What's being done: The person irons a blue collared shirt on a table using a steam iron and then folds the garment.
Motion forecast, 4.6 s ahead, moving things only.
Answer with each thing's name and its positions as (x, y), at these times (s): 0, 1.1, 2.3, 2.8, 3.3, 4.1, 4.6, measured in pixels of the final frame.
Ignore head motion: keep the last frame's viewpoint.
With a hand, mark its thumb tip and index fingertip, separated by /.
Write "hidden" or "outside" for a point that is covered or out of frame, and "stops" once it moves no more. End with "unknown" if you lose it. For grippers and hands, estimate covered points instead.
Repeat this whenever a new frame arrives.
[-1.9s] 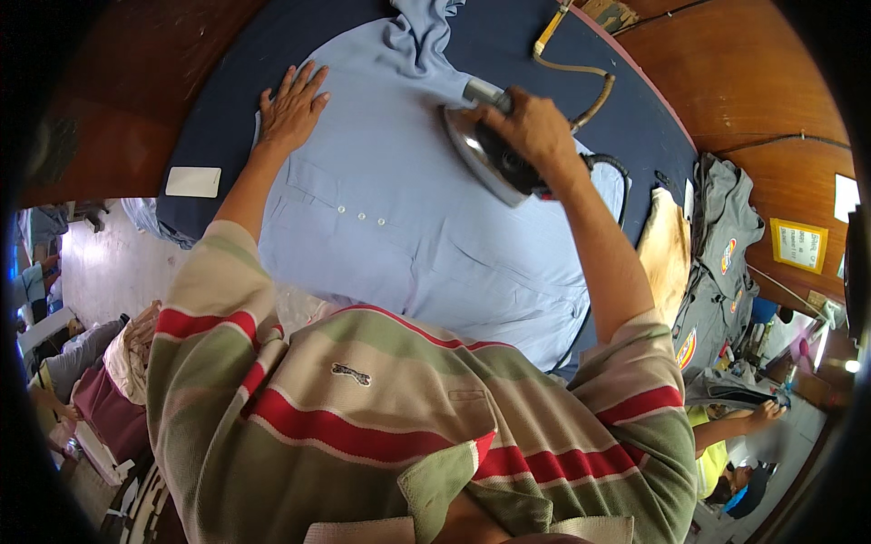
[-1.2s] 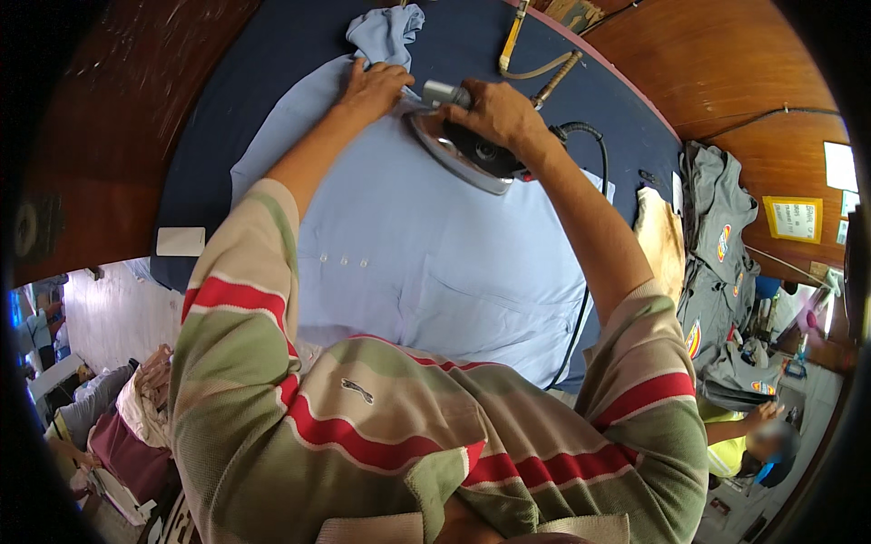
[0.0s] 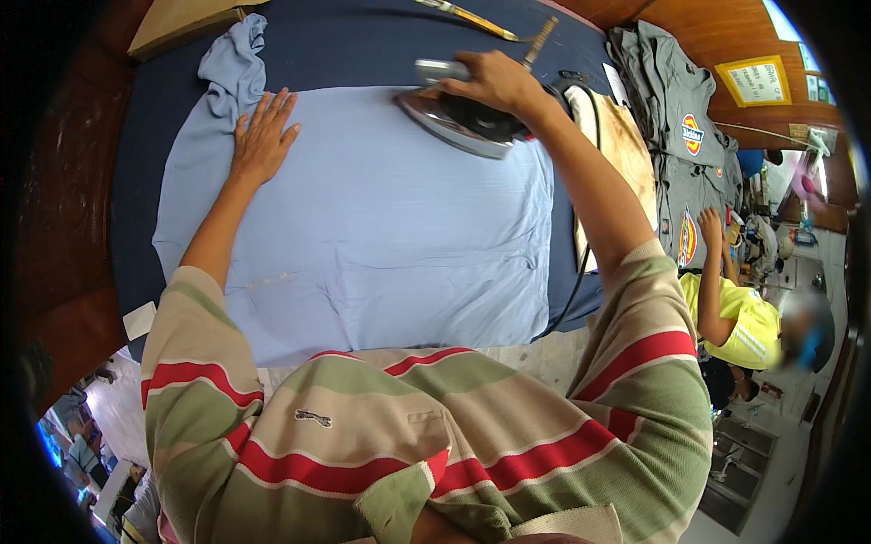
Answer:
steam iron: (465, 116) (505, 159) (534, 123) (452, 121) (533, 207) (361, 238) (476, 232)
light blue buttoned shirt: (357, 234) (357, 234) (363, 235) (375, 245) (366, 260) (378, 273) (376, 263)
left hand: (291, 127)/(291, 94) (537, 283)/(544, 251) (519, 250)/(519, 241) (515, 260)/(523, 252) (427, 244)/(439, 227) (325, 282)/(321, 277) (316, 282)/(310, 276)
right hand: (439, 84)/(455, 64) (477, 129)/(489, 106) (518, 96)/(516, 72) (415, 101)/(408, 83) (516, 194)/(518, 166) (314, 255)/(305, 213) (470, 230)/(462, 197)

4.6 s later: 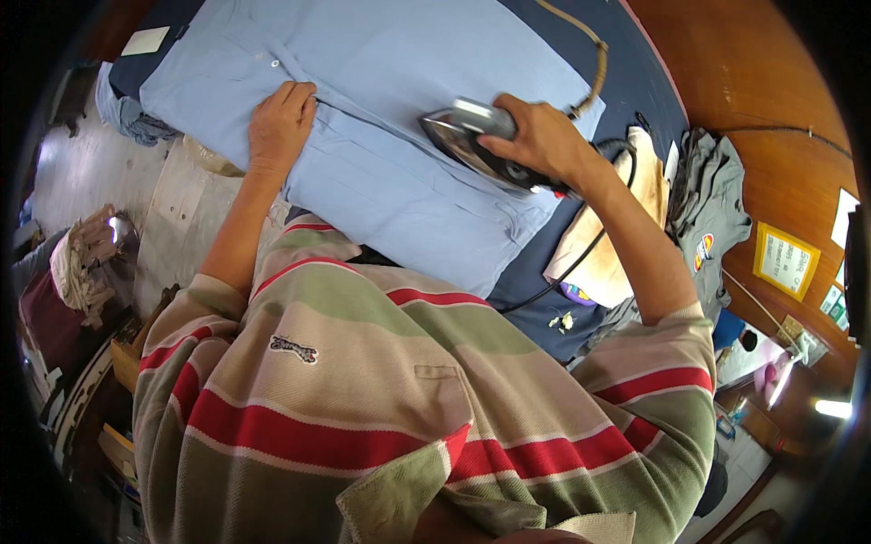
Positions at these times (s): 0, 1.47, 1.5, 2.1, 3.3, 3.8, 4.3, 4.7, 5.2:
steam iron: (487, 150) (520, 71) (507, 60) (474, 14) (511, 106) outside (264, 5) (268, 11) (300, 25)
light blue buttoned shirt: (374, 120) (350, 100) (347, 97) (174, 17) (363, 100) (374, 102) (379, 103) stops
left hand: (310, 98)/(310, 89) (320, 100)/(320, 91) (320, 101)/(320, 92) (186, 109)/(226, 59) outside outside stops
right hand: (484, 141)/(497, 114) (511, 29)/(528, 17) (496, 19)/(514, 8) outside (510, 76)/(539, 62) outside outside (230, 1)/outside (281, 17)/outside

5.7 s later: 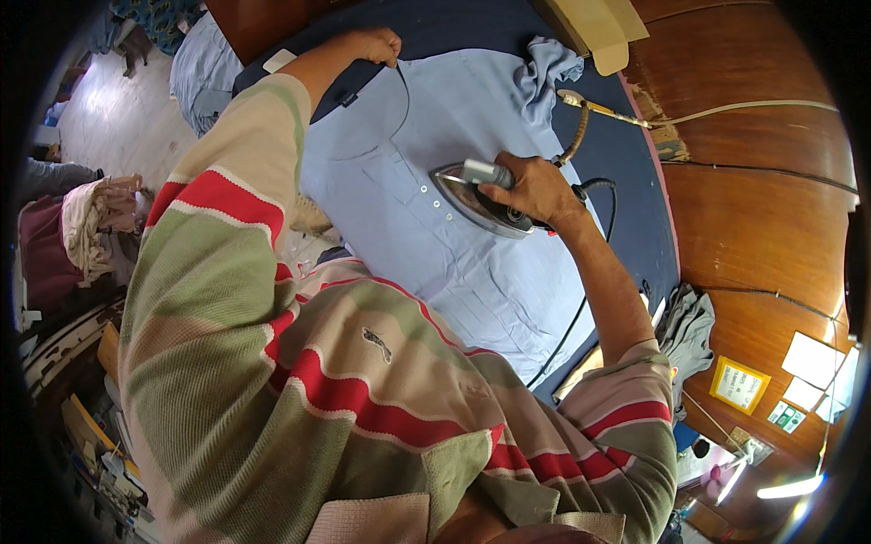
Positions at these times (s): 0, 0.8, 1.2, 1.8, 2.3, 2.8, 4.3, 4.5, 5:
steam iron: (486, 199) (472, 161) (473, 150) (546, 253) (613, 364) (621, 362) (640, 357) stops
light blue buttoned shirt: (465, 238) (466, 230) (461, 229) (453, 229) (517, 251) (517, 251) (490, 221) (503, 210) (502, 215)
left hand: (387, 67)/(385, 60) (386, 66)/(383, 58) (381, 61)/(377, 55) (377, 52)/(374, 45) (552, 175)/(569, 152) (603, 436)/(617, 417) (562, 10)/(560, 14) (559, 22)/(560, 12) (390, 117)/(391, 89)
right hand: (482, 183)/(499, 169) (455, 144)/(466, 120) (440, 135)/(447, 107) (530, 260)/(530, 232) (620, 349)/(633, 340) (636, 346)/(647, 347) (645, 256)/(649, 259) (649, 230)/(672, 235) (569, 309)/(589, 301)

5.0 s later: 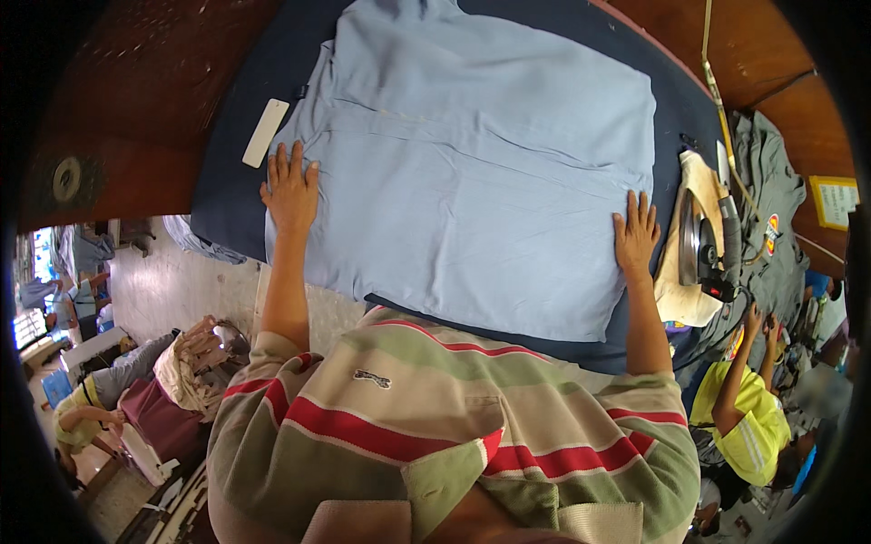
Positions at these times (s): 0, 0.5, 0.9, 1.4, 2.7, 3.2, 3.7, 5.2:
light blue buttoned shirt: (470, 170) (459, 165) (465, 165) (473, 160) (466, 160) (463, 152) (464, 160) (464, 160)
left hand: (313, 168)/(297, 147) (278, 161)/(269, 155) (303, 92)/(297, 80) (306, 72)/(299, 60) (349, 36)/(342, 26) (335, 107)/(325, 92) (347, 116)/(340, 91) outside/(600, 529)
right hand: (615, 214)/(633, 193) (606, 192)/(623, 172) (608, 199)/(625, 178) unknown

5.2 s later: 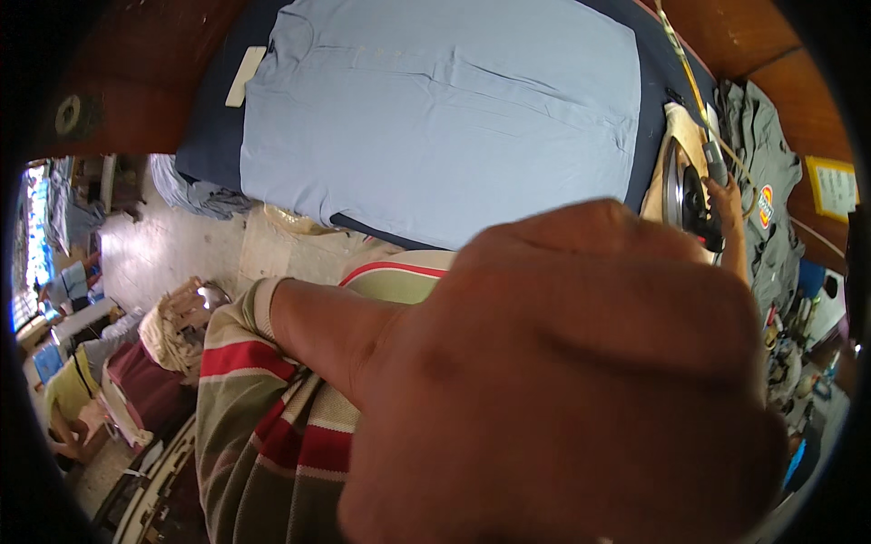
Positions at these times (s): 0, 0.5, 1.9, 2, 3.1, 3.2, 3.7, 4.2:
steam iron: (694, 201) (571, 171) (284, 107) (284, 103) (342, 166) (368, 166) (315, 91) (287, 84)
light blue buttoned shirt: (442, 102) (444, 99) (465, 90) (464, 90) (444, 86) (442, 83) (468, 118) (458, 116)
left hand: (549, 505)/(564, 464) (256, 101)/(238, 89) (265, 131)/(254, 128) (266, 137)/(255, 133) (260, 161)/(253, 166) (258, 154)/(251, 158) (261, 93)/(261, 96) (254, 100)/(255, 102)
right hand: (705, 177)/(715, 173) (582, 159)/(590, 117) (244, 91)/(277, 69) (244, 86)/(276, 65) (315, 160)/(343, 132) (338, 148)/(374, 128) (276, 70)/(316, 52) (249, 60)/(287, 44)

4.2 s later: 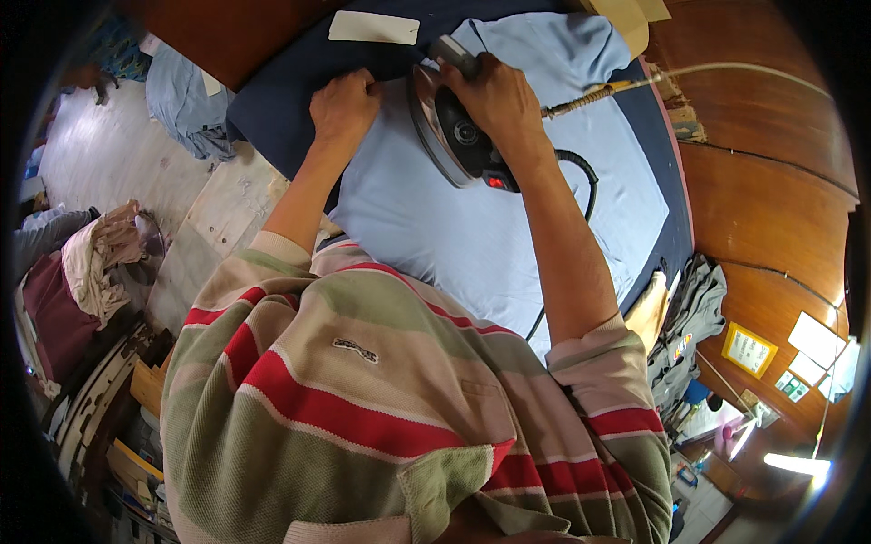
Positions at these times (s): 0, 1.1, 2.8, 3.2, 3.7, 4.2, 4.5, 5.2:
steam iron: (456, 129) (470, 104) (528, 170) (565, 167) (572, 190) (532, 132) (499, 105) (485, 91)
light blue buttoned shirt: (510, 201) (507, 196) (506, 228) (511, 208) (518, 205) (519, 212) (519, 193) (512, 190)
left hand: (374, 87)/(369, 86) (377, 94)/(368, 97) (444, 117)/(456, 98) (455, 124)/(462, 115) (476, 116)/(486, 108) (464, 194)/(477, 184) (387, 145)/(398, 131) (397, 134)/(395, 109)
right hand: (442, 68)/(477, 78) (490, 47)/(496, 59) (550, 119)/(559, 132) (582, 123)/(592, 139) (589, 153)/(598, 162) (539, 81)/(558, 95) (501, 50)/(522, 52) (504, 33)/(505, 51)

